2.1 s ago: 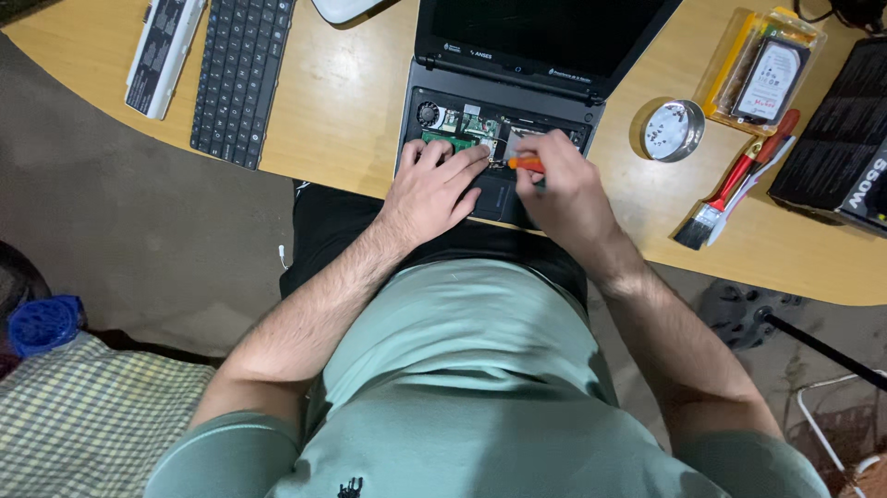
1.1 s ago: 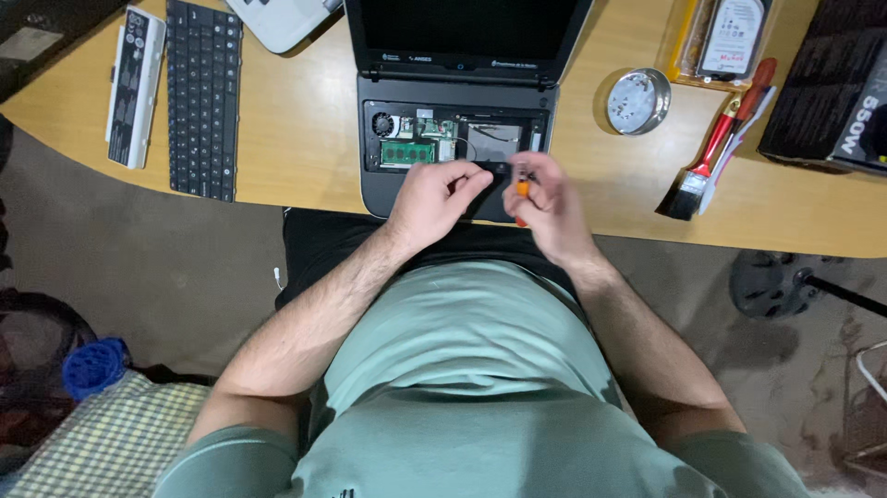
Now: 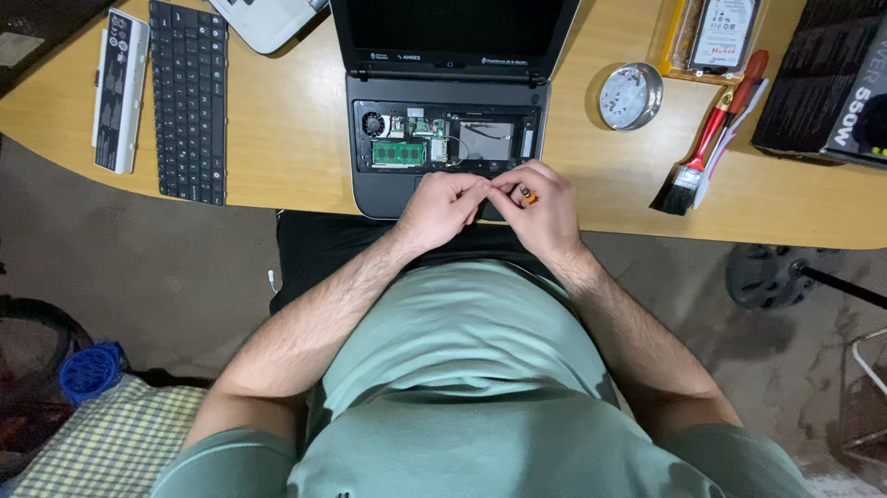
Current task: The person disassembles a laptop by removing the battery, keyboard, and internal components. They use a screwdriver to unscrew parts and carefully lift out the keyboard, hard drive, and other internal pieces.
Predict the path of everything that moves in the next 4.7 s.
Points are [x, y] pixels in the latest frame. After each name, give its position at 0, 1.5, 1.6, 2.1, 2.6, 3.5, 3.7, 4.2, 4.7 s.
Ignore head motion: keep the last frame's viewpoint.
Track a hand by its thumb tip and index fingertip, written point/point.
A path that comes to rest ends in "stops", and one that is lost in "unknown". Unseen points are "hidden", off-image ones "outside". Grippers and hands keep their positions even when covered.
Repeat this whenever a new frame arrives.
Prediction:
orange-handled screwdriver: [528, 195] [534, 176] [532, 175] [534, 167] [537, 165] [534, 157] [537, 153] [562, 126] [585, 149]
small wireless card with white label: [438, 149] [444, 151] [442, 152] [448, 153] [249, 112] [197, 76] stops
left hand: [486, 182]/[474, 219] [441, 162]/[439, 143] [444, 159]/[439, 141] [459, 160]/[451, 140] [262, 116]/[238, 108] [360, 155]/[343, 125] [360, 155]/[346, 123] [363, 142]/[347, 109] [368, 144]/[347, 109]
right hand: [496, 188]/[495, 182] [504, 166]/[502, 160] [507, 164]/[502, 163] [507, 163]/[506, 159] [510, 161]/[509, 155] [507, 158]/[507, 153] [508, 161]/[510, 151] [558, 136]/[563, 113] [565, 150]/[593, 137]

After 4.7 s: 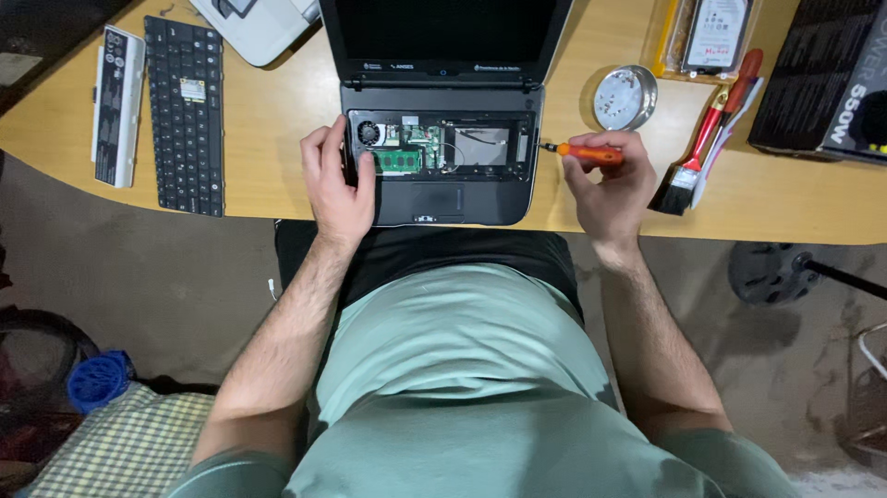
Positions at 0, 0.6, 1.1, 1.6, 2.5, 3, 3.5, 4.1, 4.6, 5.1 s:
orange-handled screwdriver: [582, 152] [558, 184] [546, 191] [536, 185] stops
right hand: [562, 153]/[590, 140] [545, 182]/[555, 174] [537, 189]/[543, 187] [529, 183]/[528, 172] [522, 180]/[535, 157] [534, 191]/[533, 174] [513, 185]/[543, 165] [510, 203]/[541, 176] [563, 173]/[550, 184] [518, 193]/[530, 167]

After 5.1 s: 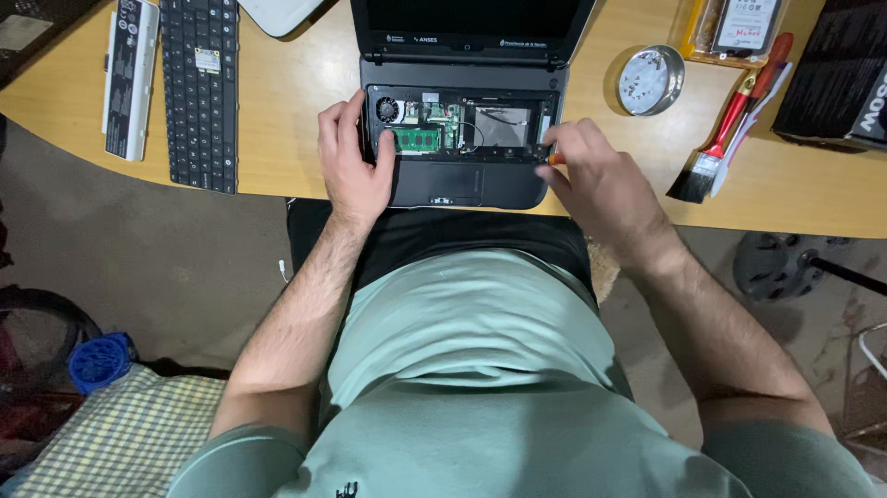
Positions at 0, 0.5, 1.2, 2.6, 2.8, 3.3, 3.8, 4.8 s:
orange-handled screwdriver: [556, 159] [555, 162] [551, 164] [552, 163] [553, 162] [553, 163] [550, 164] [574, 173]
left hand: [384, 131]/[359, 93] [384, 132]/[360, 94] [384, 132]/[359, 93] [508, 212]/[519, 158] [511, 209]/[520, 159] [508, 208]/[520, 157] [505, 209]/[520, 159] [517, 189]/[518, 154]
right hand: [537, 174]/[550, 146] [553, 156]/[552, 158] [537, 183]/[545, 151] [545, 164]/[550, 146] [553, 165]/[547, 143] [553, 160]/[563, 149] [554, 171]/[548, 156] [560, 174]/[571, 148]

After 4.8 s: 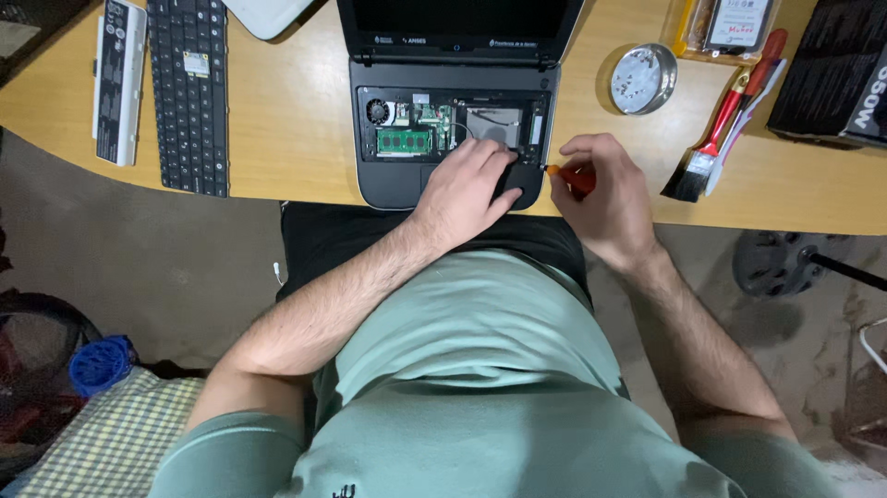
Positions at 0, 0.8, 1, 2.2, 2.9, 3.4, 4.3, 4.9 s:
orange-handled screwdriver: [568, 174] [548, 174] [546, 176] [594, 140] [486, 153] [471, 167] [456, 159] hidden
left hand: [512, 191]/[512, 156] [517, 169]/[520, 184] [515, 170]/[522, 183] [444, 206]/[434, 211] [440, 208]/[419, 159] stops
right hand: [555, 176]/[565, 149] [518, 181]/[527, 159] [519, 181]/[526, 165] [580, 146]/[584, 135] [478, 154]/[480, 144] [460, 168]/[459, 160] [447, 157]/[452, 156] [433, 163]/[416, 156]

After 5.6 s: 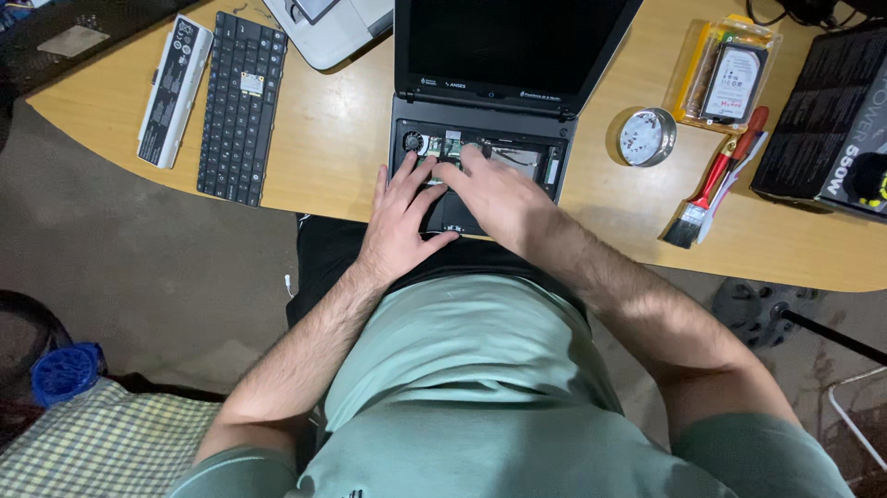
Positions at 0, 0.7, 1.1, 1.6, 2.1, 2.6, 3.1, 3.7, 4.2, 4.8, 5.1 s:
orange-handled screwdriver: hidden hidden hidden hidden [470, 182] [472, 172] [472, 173] [469, 177] [487, 184] [531, 193] [546, 199]
left hand: [457, 233]/[447, 187] [459, 234]/[446, 188] [458, 234]/[446, 187] [458, 234]/[446, 186] [457, 235]/[447, 187] [457, 234]/[447, 187] [456, 236]/[447, 187] [455, 235]/[446, 187] [459, 231]/[444, 187] [478, 183]/[468, 184] [505, 194]/[501, 201]
right hand: [465, 189]/[442, 177] [459, 176]/[455, 162] [458, 184]/[455, 166] [466, 177]/[468, 159] [457, 191]/[461, 167] [472, 179]/[477, 166] [470, 180]/[473, 166] [468, 182]/[470, 171] [477, 181]/[476, 171] [515, 192]/[531, 189] [527, 217]/[527, 181]

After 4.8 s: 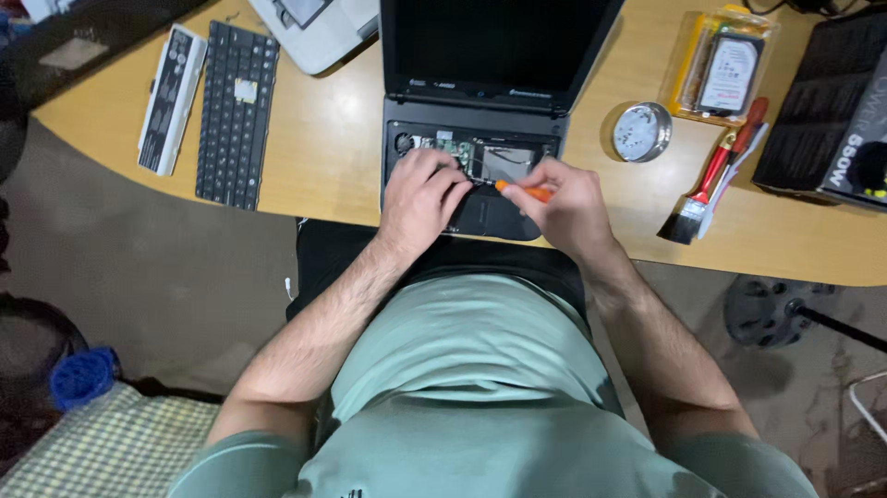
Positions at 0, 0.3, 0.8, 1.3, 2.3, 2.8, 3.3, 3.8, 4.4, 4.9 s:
orange-handled screwdriver: [524, 191] [540, 197] [527, 202] [635, 179] [506, 151] [478, 140] [472, 142] hidden hidden hidden
left hand: [471, 183]/[461, 184] [497, 193]/[494, 200] [503, 196]/[506, 217] [493, 204]/[500, 195] [431, 182]/[409, 141] [438, 188]/[406, 142] [437, 185]/[408, 146] [438, 186]/[411, 151] stops
right hand: [508, 191]/[524, 187] [521, 216]/[520, 179] [512, 203]/[516, 195] [609, 171]/[608, 177] [494, 158]/[500, 137] [470, 142]/[468, 130] [465, 143]/[468, 135] [452, 145]/[455, 145] [446, 146]/[451, 114] [452, 133]/[450, 115]

